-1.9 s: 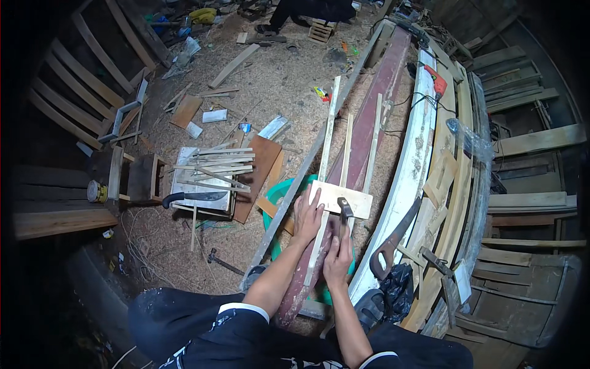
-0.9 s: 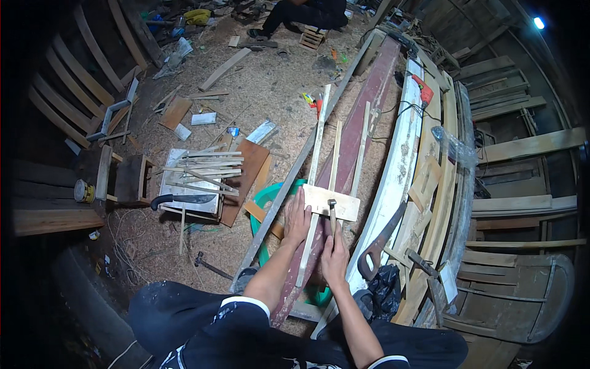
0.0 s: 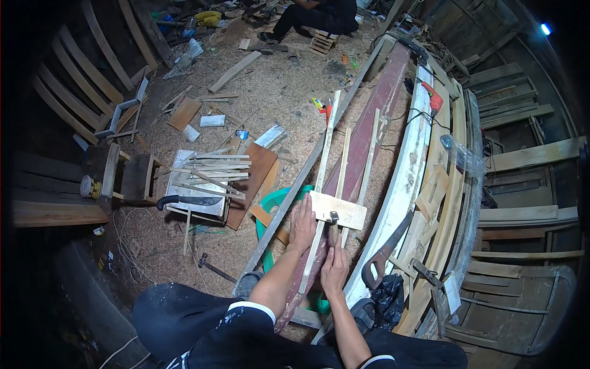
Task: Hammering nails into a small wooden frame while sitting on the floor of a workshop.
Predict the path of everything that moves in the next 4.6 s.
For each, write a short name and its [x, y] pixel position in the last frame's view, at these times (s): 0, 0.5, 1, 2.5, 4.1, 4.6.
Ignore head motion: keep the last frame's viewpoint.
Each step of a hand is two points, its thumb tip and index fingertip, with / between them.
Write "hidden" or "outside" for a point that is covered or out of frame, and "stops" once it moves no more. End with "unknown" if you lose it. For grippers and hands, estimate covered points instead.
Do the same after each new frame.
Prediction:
hammer with light wooden handle: [334, 233] [335, 232] [339, 233] [328, 233] [344, 224] [346, 201]
right hand: [332, 249]/[340, 235] [332, 246]/[341, 231] [333, 248]/[342, 231] [328, 248]/[334, 231] [341, 239]/[353, 225] [342, 217]/[350, 201]

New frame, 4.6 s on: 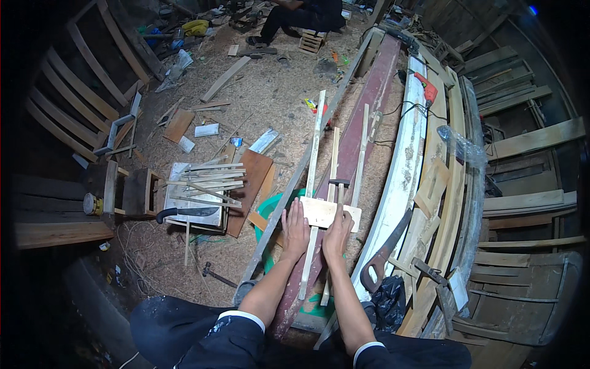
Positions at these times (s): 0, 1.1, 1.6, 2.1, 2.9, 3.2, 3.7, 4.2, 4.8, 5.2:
wooden frame of three slats and a cross board: [328, 213] [331, 213] [330, 213] [332, 213] [331, 218] [354, 201] [370, 186] [378, 180] [376, 173] [381, 171]
hammer with light wooden handle: [339, 205] [340, 219] [340, 219] [344, 210] [356, 198] [385, 179] [393, 175] [418, 203] [415, 189] [392, 201]
left hand: [305, 219]/[299, 202] [308, 218]/[304, 200] [314, 221]/[304, 201] [314, 220]/[305, 200] [312, 200]/[307, 186] [331, 177]/[324, 158] [326, 163]/[331, 147] [341, 157]/[345, 139] [341, 157]/[341, 137] [348, 162]/[349, 145]
right hand: [337, 221]/[344, 204] [307, 257]/[321, 241] [306, 259]/[320, 243] [336, 234]/[346, 221] [349, 224]/[359, 216] [373, 214]/[386, 204] [391, 213]/[401, 195] [409, 250]/[412, 232] [402, 246]/[406, 226] [402, 249]/[408, 229]

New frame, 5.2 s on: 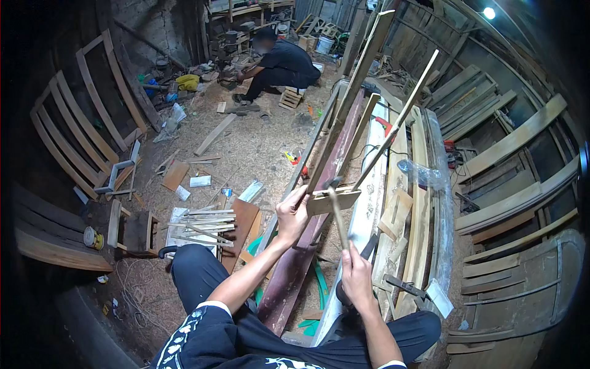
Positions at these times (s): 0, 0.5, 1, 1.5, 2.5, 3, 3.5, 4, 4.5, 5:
wooden frame of three slats and a cross board: [332, 201] [335, 204] [328, 203] [325, 198] [321, 199] [324, 209] [310, 229] [305, 242] [298, 250] [301, 248]
hammer with light wooden handle: [338, 220] [368, 211] [339, 221] [356, 210] [328, 217] [367, 211] [331, 211] [323, 232] [314, 241] [316, 245]
left hand: [307, 197]/[307, 186] [308, 196]/[311, 184] [304, 193]/[306, 181] [298, 186]/[298, 176] [294, 187]/[294, 176] [289, 188]/[285, 178] [284, 207]/[277, 201] [290, 230]/[282, 214] [282, 244]/[276, 226] [284, 257]/[283, 244]
right hand: [350, 252]/[356, 239] [359, 256]/[366, 243] [349, 254]/[352, 242] [347, 253]/[353, 239] [341, 255]/[346, 242] [356, 237]/[364, 230] [326, 235]/[332, 232] [318, 250]/[325, 245] [312, 258]/[317, 256] [312, 265]/[320, 262]

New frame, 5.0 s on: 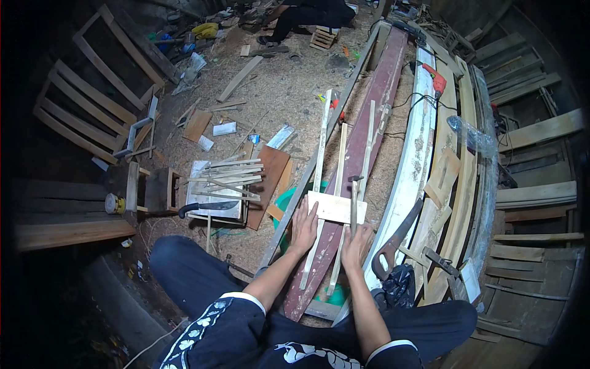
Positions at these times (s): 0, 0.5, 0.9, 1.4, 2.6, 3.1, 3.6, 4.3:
hammer with light wooden handle: [354, 207] [346, 227] [343, 225] [354, 213] [341, 236] [354, 205] [338, 227] [343, 231]
right hand: [348, 229]/[357, 226] [347, 249]/[353, 244] [347, 249]/[355, 235] [350, 250]/[362, 230] [343, 258]/[349, 240] [350, 239]/[359, 219] [350, 249]/[353, 228] [350, 261]/[354, 241]

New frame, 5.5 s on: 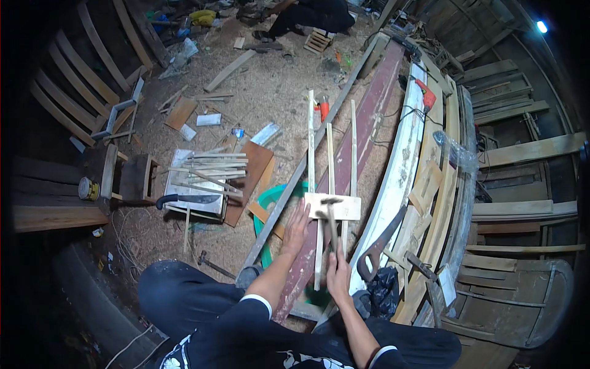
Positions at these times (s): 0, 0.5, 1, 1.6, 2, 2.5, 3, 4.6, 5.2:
wooden frame of three slats and a cross board: [332, 207] [331, 205] [334, 205] [333, 206] [333, 204] [334, 206] [336, 204] [362, 198] [355, 202]
hammer with light wooden handle: [333, 228] [330, 236] [349, 226] [327, 234] [338, 227] [357, 218] [348, 215] [425, 191] [420, 205]
left hand: [306, 219]/[308, 203] [304, 220]/[308, 203] [305, 220]/[309, 203] [307, 220]/[307, 203] [307, 218]/[308, 201] [320, 219]/[311, 188] [331, 210]/[318, 176] [342, 234]/[345, 208] [336, 236]/[329, 224]
right hand: [334, 255]/[341, 239] [334, 257]/[341, 242] [337, 256]/[344, 242] [332, 260]/[339, 242] [333, 259]/[339, 241] [348, 240]/[354, 236] [343, 233]/[349, 228] [393, 205]/[404, 197] [389, 213]/[397, 205]

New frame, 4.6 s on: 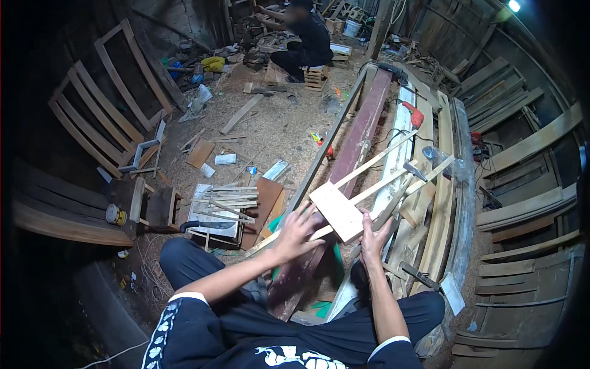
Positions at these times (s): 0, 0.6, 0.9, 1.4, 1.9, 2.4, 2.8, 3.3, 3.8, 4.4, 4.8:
wooden frame of three slats and a cross board: [337, 211] [335, 216] [335, 216] [328, 213] [330, 213] [333, 200] [321, 201] [328, 204] [319, 215] [320, 220] [321, 220]
hammer with light wooden handle: [395, 199] [393, 213] [392, 210] [380, 203] [371, 191] [371, 203] [353, 208] [349, 213] [328, 217] [338, 226] [334, 236]
left hand: [323, 241]/[323, 220] [321, 246]/[316, 237] [321, 248]/[314, 240] [313, 245]/[316, 224] [315, 242]/[332, 219] [325, 219]/[314, 191] [313, 216]/[291, 195] [314, 226]/[295, 196] [308, 236]/[291, 212] [308, 238]/[290, 213] [309, 244]/[291, 217]
right hand: [365, 214]/[377, 208] [364, 223]/[373, 216] [363, 222]/[373, 214] [356, 216]/[364, 209] [357, 208]/[356, 204] [362, 222]/[372, 214] [336, 227]/[342, 224] [325, 235]/[344, 223] [322, 237]/[335, 227] [332, 237]/[339, 237] [326, 245]/[335, 246]

